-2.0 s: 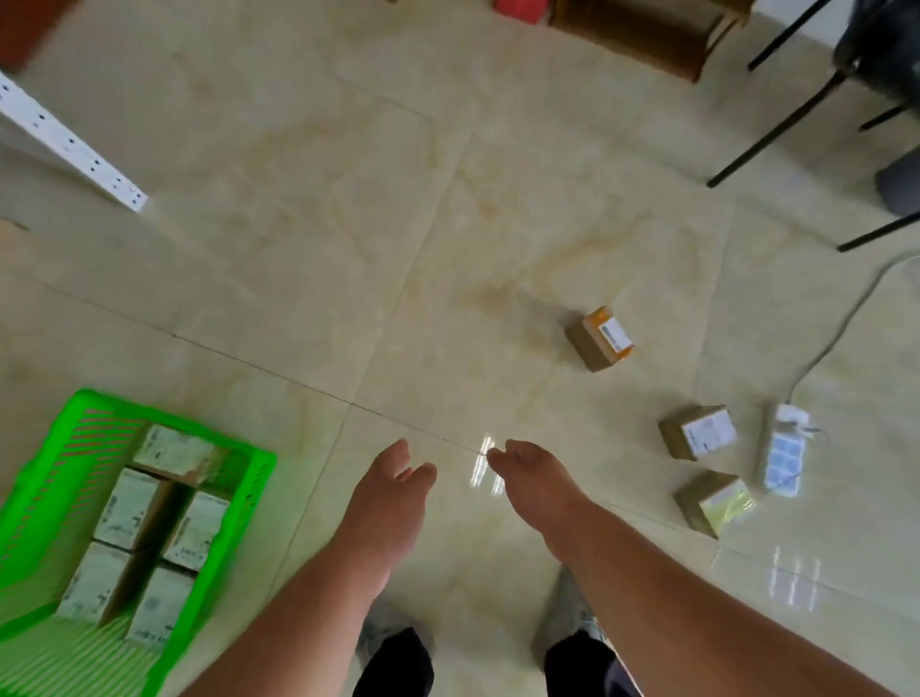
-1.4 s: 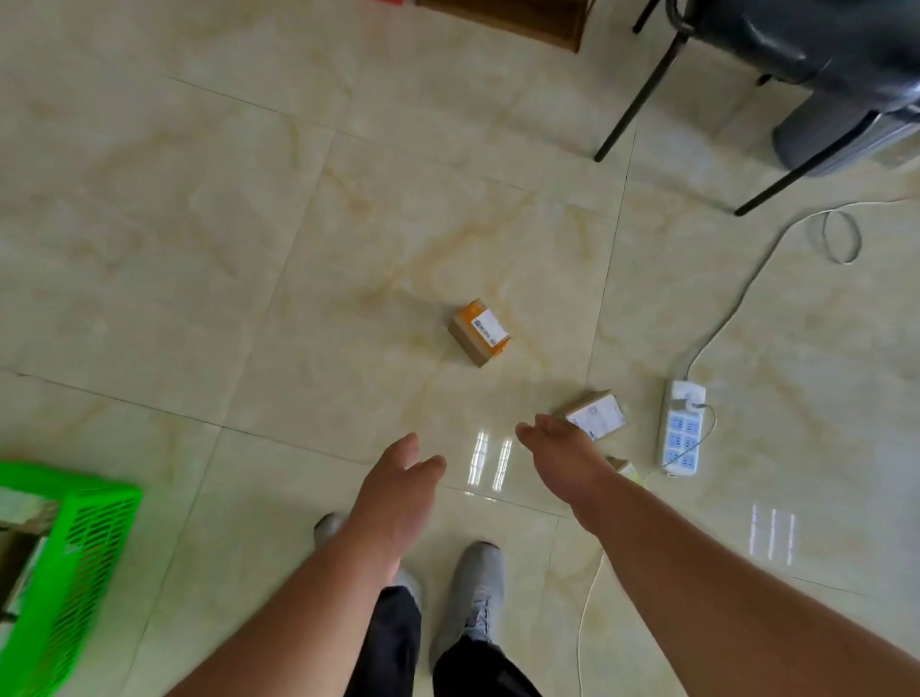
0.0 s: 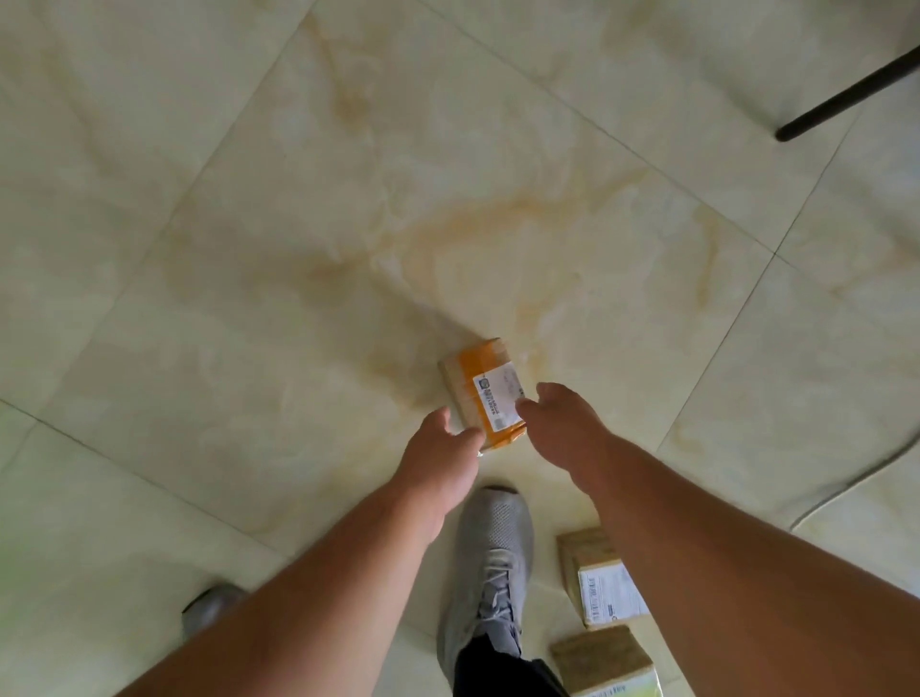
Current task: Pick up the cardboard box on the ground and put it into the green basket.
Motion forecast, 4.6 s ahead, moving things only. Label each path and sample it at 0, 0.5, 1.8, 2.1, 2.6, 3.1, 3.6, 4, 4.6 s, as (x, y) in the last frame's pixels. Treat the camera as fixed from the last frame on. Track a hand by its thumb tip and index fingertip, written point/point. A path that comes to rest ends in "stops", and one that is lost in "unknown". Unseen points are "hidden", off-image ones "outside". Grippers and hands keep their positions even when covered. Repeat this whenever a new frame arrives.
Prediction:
orange cardboard box: (484, 392) (435, 401) outside outside outside outside outside stops
left hand: (477, 428)/(447, 408) (442, 445)/(453, 425) unknown
right hand: (525, 400)/(537, 385) (481, 430)/(460, 413) unknown

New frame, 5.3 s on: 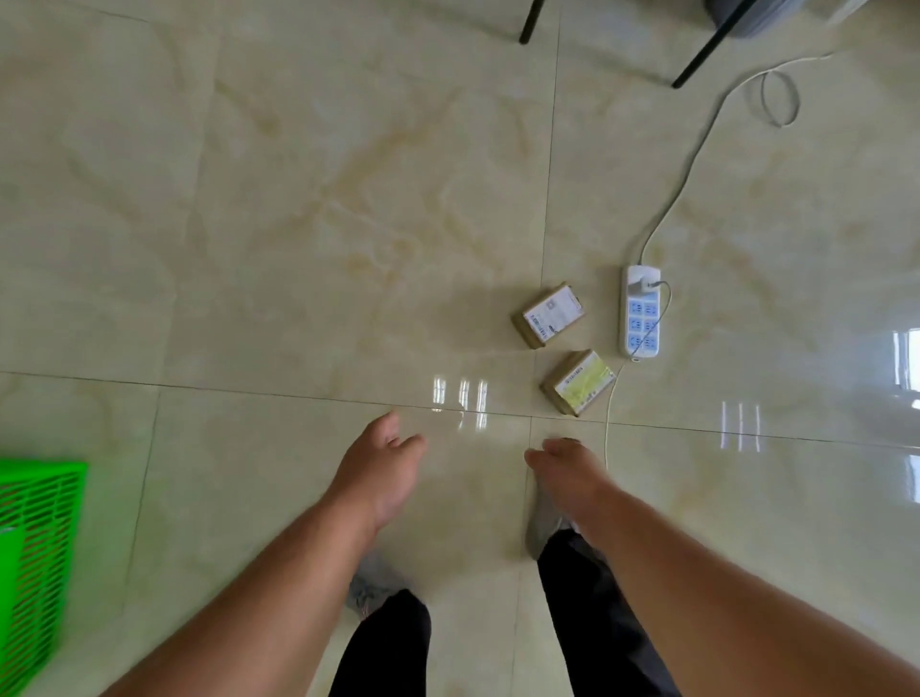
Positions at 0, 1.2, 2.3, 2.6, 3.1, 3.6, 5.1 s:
cardboard box with yellow tape: (579, 382) (590, 387) outside outside outside outside outside
left hand: (420, 433)/(396, 407) (579, 395)/(577, 385) outside outside outside outside outside
right hand: (530, 454)/(531, 456) (594, 408)/(587, 405) outside outside outside outside (119, 482)/(150, 475)

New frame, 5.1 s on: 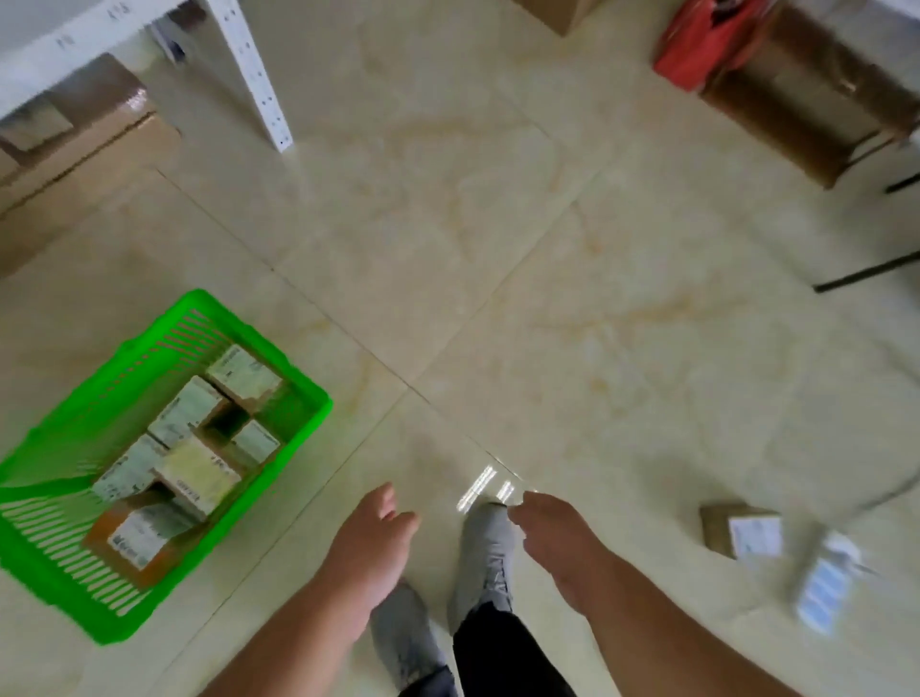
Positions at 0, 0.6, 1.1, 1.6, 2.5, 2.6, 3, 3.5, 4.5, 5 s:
brown cardboard box with white label: (742, 530) (742, 530) (742, 530) (742, 530) (759, 535) (751, 526) (652, 516) (390, 516) (268, 403) (279, 403)
left hand: (411, 513)/(392, 480) (678, 595)/(663, 566) (831, 582)/(815, 567) (782, 561)/(747, 545) (785, 552)/(779, 533) (779, 545)/(772, 524) (670, 551)/(660, 514) (340, 591)/(356, 529) (228, 392)/(221, 371) (180, 477)/(172, 455)
right hand: (516, 519)/(513, 517) (751, 626)/(759, 628) (877, 620)/(893, 624) (844, 578)/(863, 585) (834, 562)/(804, 540) (835, 554)/(798, 532) (739, 537)/(698, 517) (444, 558)/(403, 536) (255, 420)/(254, 408) (231, 431)/(231, 418)

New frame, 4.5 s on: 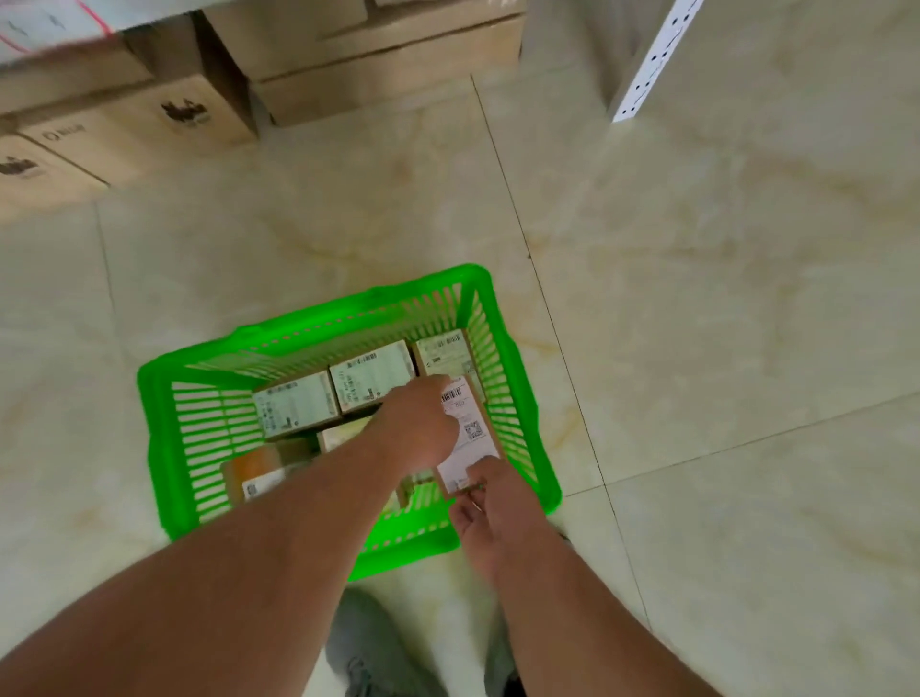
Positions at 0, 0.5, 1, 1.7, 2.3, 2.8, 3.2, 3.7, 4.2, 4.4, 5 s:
orange cardboard box: (266, 476) (266, 476) (266, 476) (263, 485) (262, 477) (258, 439) (268, 403) (256, 394) stops
cardboard box with yellow tape: (349, 438) (349, 438) (349, 438) (349, 438) (349, 438) (349, 438) (349, 438) (349, 438) (361, 465) (369, 462) (379, 366)
left hand: (442, 415)/(439, 372) (348, 499)/(348, 451) (219, 529)/(234, 512) (248, 512)/(259, 484) (242, 495)/(258, 476) (212, 470)/(243, 436) (240, 409)/(263, 375) (254, 456)/(258, 425) (321, 482)/(331, 452) (330, 475)/(348, 448) (330, 373)/(360, 328)
right hand: (461, 479)/(464, 458) (438, 495)/(450, 483) (289, 518)/(302, 515) (261, 512)/(264, 511) (276, 494)/(276, 496) (256, 491)/(256, 472) (222, 450)/(229, 427) (282, 463)/(280, 456) (396, 470)/(380, 471) (386, 481)/(374, 486) (343, 425)/(356, 413)

